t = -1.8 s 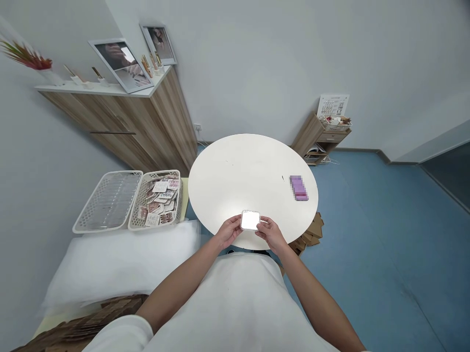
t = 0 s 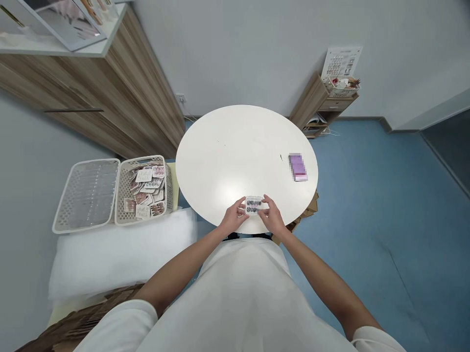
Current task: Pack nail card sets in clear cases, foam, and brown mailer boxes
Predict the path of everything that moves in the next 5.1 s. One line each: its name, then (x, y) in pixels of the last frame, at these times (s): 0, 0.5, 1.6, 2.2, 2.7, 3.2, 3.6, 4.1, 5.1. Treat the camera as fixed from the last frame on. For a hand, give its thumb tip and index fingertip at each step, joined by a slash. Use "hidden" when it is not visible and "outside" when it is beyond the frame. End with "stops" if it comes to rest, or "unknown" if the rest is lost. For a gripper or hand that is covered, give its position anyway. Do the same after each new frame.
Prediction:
clear plastic case with nail card: (254, 205) (269, 204) (275, 197) (270, 196) (272, 193) (267, 193) (210, 185) (191, 179) (191, 178)
white foam sheet: (123, 252) (123, 252) (123, 252) (123, 252) (123, 252) (123, 252) (123, 252) (123, 252) (137, 249)
left hand: (248, 216)/(245, 197) (264, 216)/(260, 194) (271, 209)/(266, 189) (266, 207)/(260, 187) (271, 204)/(265, 189) (262, 198)/(254, 192) (206, 191)/(202, 188) (191, 187)/(185, 182) (169, 256)/(161, 256)
right hand: (260, 213)/(260, 202) (275, 214)/(271, 204) (283, 205)/(278, 195) (279, 205)/(276, 192) (280, 204)/(278, 186) (274, 198)/(273, 189) (216, 189)/(217, 178) (194, 184)/(195, 175) (179, 241)/(174, 236)

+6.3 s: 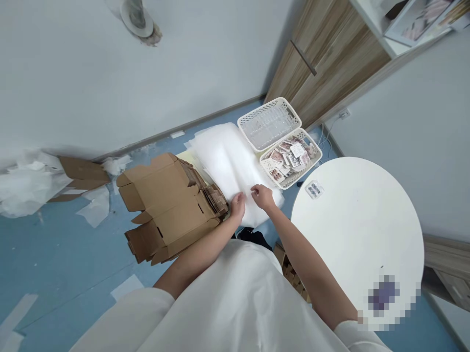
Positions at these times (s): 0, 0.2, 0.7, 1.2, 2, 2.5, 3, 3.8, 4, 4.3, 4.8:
white foam sheet: (234, 171) (233, 171) (239, 176) (312, 209) (329, 245) (339, 243) (340, 239) (344, 238) stops
left hand: (244, 196)/(244, 194) (247, 198)/(243, 193) (258, 198)/(248, 190) (312, 225)/(294, 210) (322, 244)/(320, 242) (326, 239)/(324, 239) (326, 243)/(326, 231) (319, 262)/(326, 256) (317, 254)/(323, 244) (312, 212)/(310, 199) (307, 192)/(308, 184)
right hand: (254, 193)/(251, 189) (260, 193)/(252, 186) (277, 202)/(269, 190) (355, 251)/(360, 236) (361, 270)/(358, 262) (333, 280)/(341, 268) (325, 280)/(332, 267) (329, 279)/(328, 271) (335, 271)/(338, 261) (328, 240)/(330, 230) (315, 206)/(319, 195)

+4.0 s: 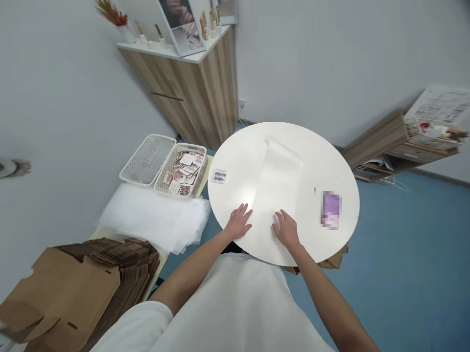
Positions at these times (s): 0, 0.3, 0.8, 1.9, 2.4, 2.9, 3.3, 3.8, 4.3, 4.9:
clear plastic case with nail card: (219, 177) (219, 177) (220, 176) (273, 220) (275, 223) (271, 228) (271, 228) (271, 228) (271, 228) (269, 232)
left hand: (250, 224)/(252, 211) (222, 195)/(217, 186) (215, 182)/(215, 176) (262, 224)/(264, 217) (264, 229)/(267, 221) (256, 243)/(262, 230) (253, 248)/(259, 237) (250, 233)/(252, 233) (249, 224)/(250, 219) (256, 233)/(264, 230)
right hand: (276, 224)/(275, 214) (250, 206)/(250, 196) (224, 189)/(226, 177) (280, 240)/(277, 222) (279, 242)/(276, 224) (274, 251)/(273, 240) (274, 243)/(272, 245) (285, 249)/(282, 248) (285, 239)/(283, 241) (275, 242)/(271, 234)

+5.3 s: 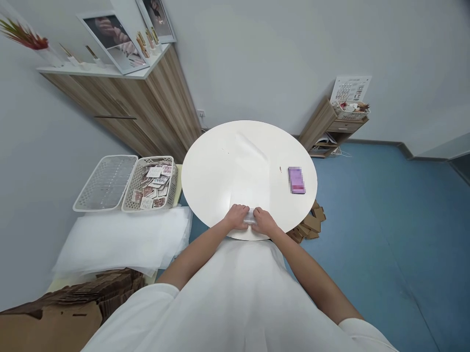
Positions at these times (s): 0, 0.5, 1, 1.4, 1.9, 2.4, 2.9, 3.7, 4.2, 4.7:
white foam sheet: (250, 183) (248, 187) (247, 187) (247, 187) (249, 188) (248, 193) (245, 195) (246, 195) (246, 202) (245, 204)
left hand: (247, 226)/(247, 217) (246, 222)/(245, 220) (235, 210)/(234, 213) (234, 208)/(229, 204) (243, 224)/(247, 213) (244, 222)/(244, 221) (232, 211)/(227, 215) (241, 223)/(244, 211) (242, 225)/(243, 221) (231, 209)/(226, 213)
right hand: (254, 226)/(254, 219) (254, 219)/(255, 218) (261, 209)/(259, 209) (267, 211)/(266, 201) (253, 225)/(251, 216) (253, 222)/(253, 221) (261, 209)/(260, 207) (253, 224)/(250, 214) (254, 226)/(253, 222) (260, 207)/(259, 206)

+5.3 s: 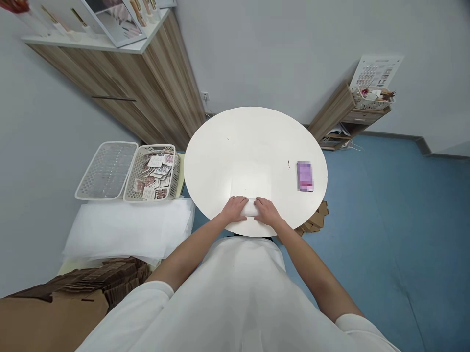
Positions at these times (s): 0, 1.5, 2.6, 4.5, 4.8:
white foam sheet: (250, 198) (246, 200) (249, 198) (257, 194) (258, 191)
left hand: (246, 218)/(250, 202) (230, 205)/(227, 209) (244, 215)/(250, 207) unknown
right hand: (256, 219)/(253, 206) (263, 202)/(265, 200) (262, 207)/(266, 204) (265, 208)/(265, 194) (264, 210)/(264, 196)

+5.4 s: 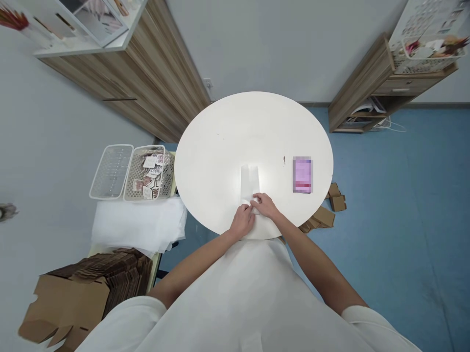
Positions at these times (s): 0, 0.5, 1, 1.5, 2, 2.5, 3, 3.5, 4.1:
white foam sheet: (250, 190) (249, 190) (250, 190) (251, 199) (252, 195) (252, 196) (251, 195) (227, 188) (185, 170)
left hand: (253, 215)/(255, 209) (249, 206)/(251, 199) (250, 206)/(251, 195) (247, 215)/(247, 205) (245, 201)/(245, 197) (246, 201)/(244, 197) (244, 204)/(242, 193) (222, 198)/(219, 187) (184, 183)/(180, 171)
right hand: (253, 205)/(253, 198) (255, 203)/(253, 197) (255, 213)/(247, 196) (254, 211)/(256, 212) (257, 198)/(261, 192) (258, 202)/(257, 198) (255, 208)/(257, 198) (229, 200)/(234, 190) (187, 179)/(193, 168)

